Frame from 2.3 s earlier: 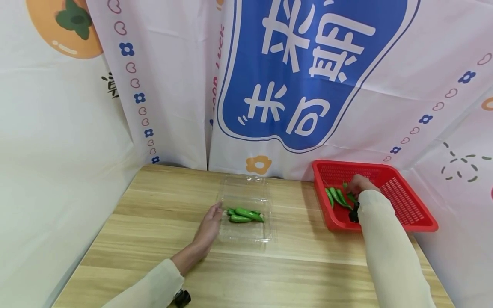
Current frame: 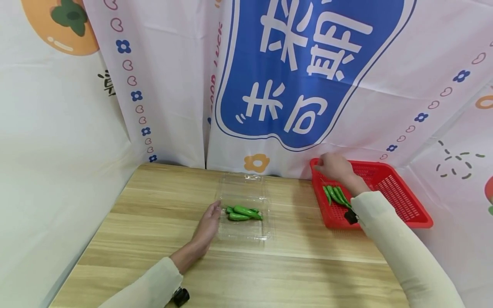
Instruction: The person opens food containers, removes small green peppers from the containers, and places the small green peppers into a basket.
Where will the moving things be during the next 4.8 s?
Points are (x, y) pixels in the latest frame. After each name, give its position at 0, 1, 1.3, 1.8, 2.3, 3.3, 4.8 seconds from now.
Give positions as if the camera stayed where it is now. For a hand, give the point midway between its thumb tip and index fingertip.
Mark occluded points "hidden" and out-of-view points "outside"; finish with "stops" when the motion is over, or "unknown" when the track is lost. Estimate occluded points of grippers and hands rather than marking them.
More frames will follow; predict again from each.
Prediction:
right hand: (310, 169) (276, 176) (268, 182) (255, 195) (247, 205) (238, 213) (239, 213)

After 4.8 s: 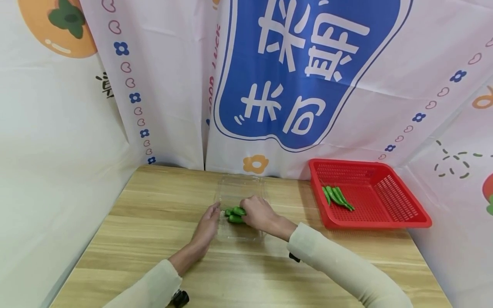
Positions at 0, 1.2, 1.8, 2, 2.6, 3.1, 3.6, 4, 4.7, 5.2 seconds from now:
small green pepper: (240, 211) (254, 198) (271, 184) (278, 179) (298, 170) (315, 163) (329, 160) (341, 160) (353, 169) (358, 180)
right hand: (238, 215) (249, 202) (263, 187) (271, 182) (291, 174) (308, 166) (322, 163) (334, 166) (346, 171) (347, 178)

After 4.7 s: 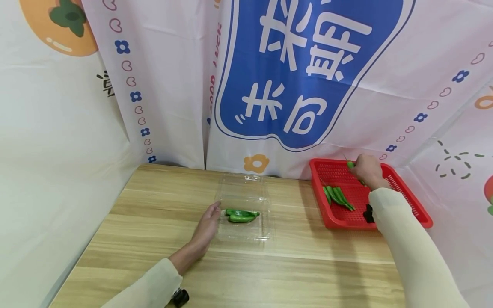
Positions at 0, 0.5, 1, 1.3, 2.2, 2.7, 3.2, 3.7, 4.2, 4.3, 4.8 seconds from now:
small green pepper: (354, 169) (359, 179) (356, 187) (354, 192) (354, 193) (353, 194) (351, 194) (347, 198) stops

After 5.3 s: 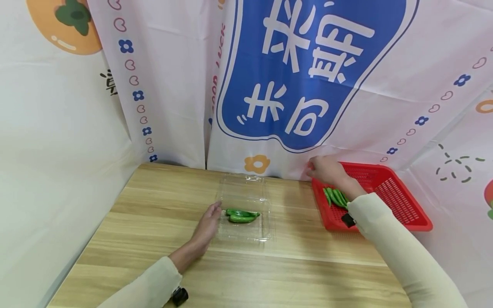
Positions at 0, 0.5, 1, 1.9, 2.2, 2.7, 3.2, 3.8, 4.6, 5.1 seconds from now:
small green pepper: (242, 219) (242, 219) (242, 219) (242, 219) (237, 219) (236, 223) (234, 221) (235, 219) (244, 210) (264, 193)
right hand: (300, 171) (273, 181) (254, 195) (238, 218) (236, 221) (235, 224) (233, 223) (232, 222) (239, 213) (260, 197)

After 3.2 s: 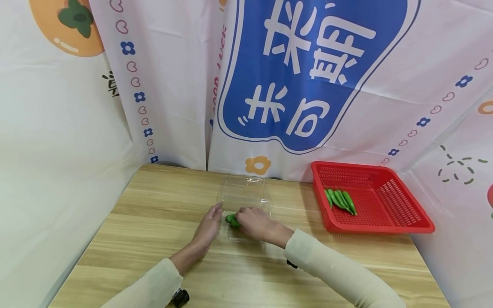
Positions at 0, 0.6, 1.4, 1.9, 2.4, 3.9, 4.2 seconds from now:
small green pepper: (235, 222) (236, 220) (245, 212) (265, 194) (287, 179) (344, 159) (351, 157)
right hand: (234, 224) (233, 224) (240, 214) (261, 198) (283, 185) (335, 164) (343, 162)

